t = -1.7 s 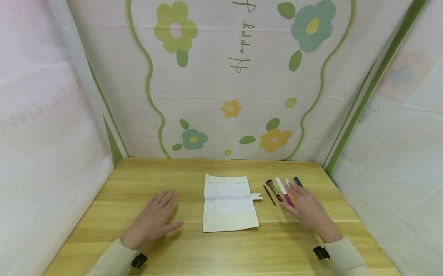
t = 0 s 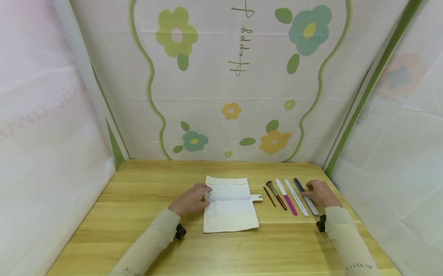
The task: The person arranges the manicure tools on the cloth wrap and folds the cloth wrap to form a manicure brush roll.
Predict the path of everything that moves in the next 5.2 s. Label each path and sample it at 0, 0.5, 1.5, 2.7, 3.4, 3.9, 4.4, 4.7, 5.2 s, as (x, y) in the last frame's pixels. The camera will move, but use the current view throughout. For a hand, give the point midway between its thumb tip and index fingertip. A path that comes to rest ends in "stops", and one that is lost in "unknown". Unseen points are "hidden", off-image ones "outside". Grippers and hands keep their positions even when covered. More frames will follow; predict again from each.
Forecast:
dark gray and white nail file: (305, 196) (303, 195) (301, 192) (255, 179) (222, 176) (215, 171) (211, 177) (212, 180) (211, 186)
right hand: (307, 192) (304, 197) (302, 193) (254, 178) (220, 175) (214, 170) (210, 176) (211, 181) (210, 187)

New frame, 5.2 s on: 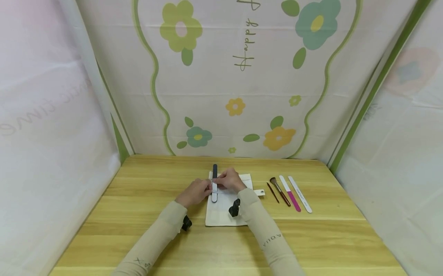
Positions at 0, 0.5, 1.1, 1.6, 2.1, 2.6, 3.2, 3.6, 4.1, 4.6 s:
dark gray and white nail file: (215, 182) (216, 187) (215, 187) (215, 191) (215, 193) (215, 194) (215, 199) (217, 202) stops
left hand: (211, 193) (211, 194) (211, 212) (211, 215) (211, 214) (211, 215) (211, 213) (213, 209) (220, 196) (223, 198)
right hand: (214, 183) (215, 186) (214, 180) (214, 183) (215, 184) (215, 183) (215, 188) (228, 182) (273, 183) (295, 190)

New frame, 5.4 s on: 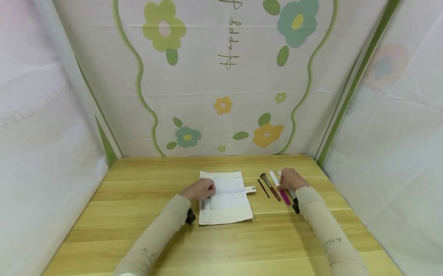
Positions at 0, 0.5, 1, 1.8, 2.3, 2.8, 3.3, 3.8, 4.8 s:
pink and white nail file: (280, 187) (279, 187) (272, 176) (221, 168) (217, 165) (214, 176) (215, 185) (216, 186) (217, 192)
left hand: (213, 194) (211, 193) (211, 191) (212, 191) (212, 191) (211, 192) (212, 192) (212, 194) (213, 210)
right hand: (282, 190) (282, 190) (276, 178) (221, 170) (217, 168) (215, 178) (216, 187) (216, 183) (216, 187)

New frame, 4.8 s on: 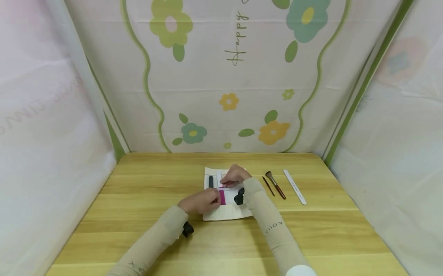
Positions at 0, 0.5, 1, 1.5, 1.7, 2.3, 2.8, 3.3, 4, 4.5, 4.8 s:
white nail file: (295, 187) (295, 187) (295, 187) (295, 187) (295, 187) (295, 187) (295, 187) (295, 187) (294, 186) (289, 178) (275, 174)
left hand: (217, 207) (218, 207) (218, 207) (217, 208) (218, 208) (219, 205) (226, 192) (227, 193) (224, 190) stops
right hand: (221, 184) (220, 183) (221, 184) (220, 182) (221, 184) (234, 176) (279, 172) (298, 182) (295, 185) (290, 176) (275, 171)

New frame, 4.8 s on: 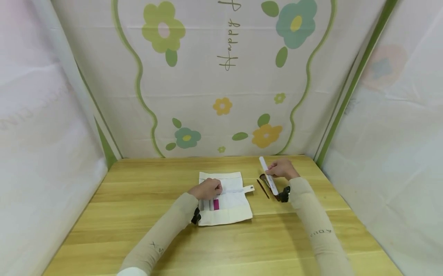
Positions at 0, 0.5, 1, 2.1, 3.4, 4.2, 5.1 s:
white nail file: (269, 176) (238, 170) (223, 169) (222, 189) (221, 192) (221, 193) (223, 198)
left hand: (219, 193) (220, 194) (219, 194) (220, 193) (220, 212) stops
right hand: (268, 173) (237, 168) (224, 166) (222, 186) (223, 184) stops

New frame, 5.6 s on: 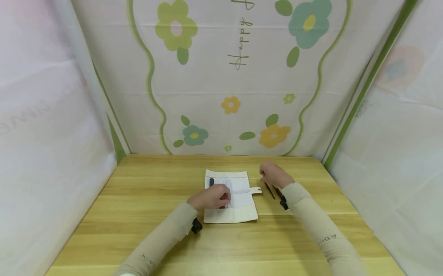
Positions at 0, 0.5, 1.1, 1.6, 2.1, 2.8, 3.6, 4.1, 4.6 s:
thin dark red brush: (270, 191) (270, 191) (270, 189) (269, 184) (253, 174) (237, 174) (236, 186) (237, 187) (238, 191)
left hand: (229, 204) (234, 194) (234, 195) (232, 192) stops
right hand: (264, 179) (272, 184) (272, 186) (268, 183) (250, 172) (235, 173) (235, 185) stops

